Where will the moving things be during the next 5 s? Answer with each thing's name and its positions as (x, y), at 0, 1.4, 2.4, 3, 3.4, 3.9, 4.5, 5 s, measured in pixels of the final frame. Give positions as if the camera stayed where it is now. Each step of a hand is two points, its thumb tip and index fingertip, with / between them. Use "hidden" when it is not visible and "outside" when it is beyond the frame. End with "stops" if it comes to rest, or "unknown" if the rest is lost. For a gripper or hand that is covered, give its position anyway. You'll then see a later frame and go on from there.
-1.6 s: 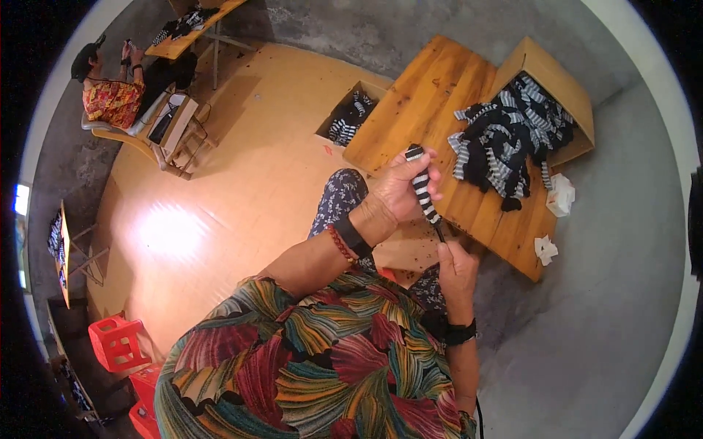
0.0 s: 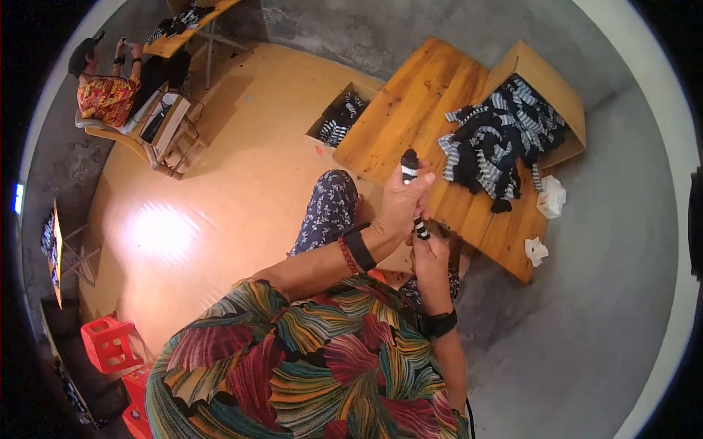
black and white striped fabric doll leg: (414, 198) (418, 193) (427, 194) (420, 191) (413, 198) (415, 198) (422, 187) (429, 190)
left hand: (431, 176)/(426, 169) (417, 155)/(427, 154) (428, 168)/(446, 161) (422, 155)/(427, 144) (424, 168)/(415, 139) (432, 182)/(420, 149) (426, 156)/(421, 148) (442, 183)/(441, 153)
right hand: (416, 233)/(410, 242) (421, 232)/(414, 241) (423, 233)/(413, 243) (429, 253)/(421, 265) (422, 246)/(412, 260) (417, 237)/(408, 249) (429, 241)/(419, 254) (430, 230)/(420, 243)

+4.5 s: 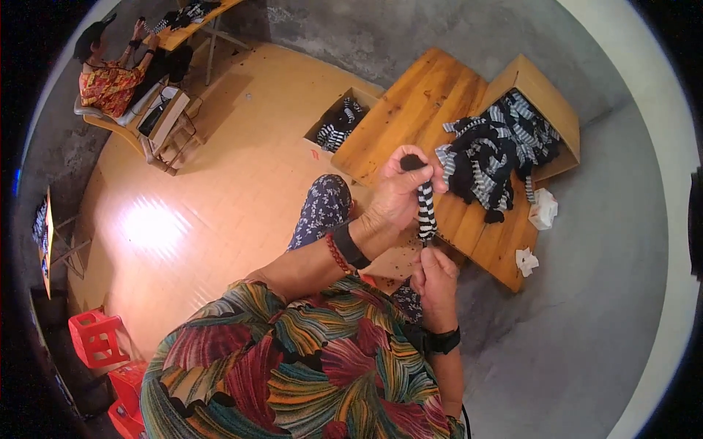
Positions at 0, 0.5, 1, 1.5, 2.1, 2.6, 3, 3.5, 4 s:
black and white striped fabric doll leg: (424, 196) (430, 199) (416, 197) (428, 210) (419, 196) (431, 203) (431, 199) (436, 209) (442, 213)
left hand: (429, 166)/(425, 158) (443, 194)/(443, 164) (425, 168)/(431, 168) (437, 190)/(443, 174) (428, 169)/(427, 158) (438, 182)/(447, 175) (432, 167)/(430, 160) (442, 189)/(449, 171) (443, 189)/(439, 182)

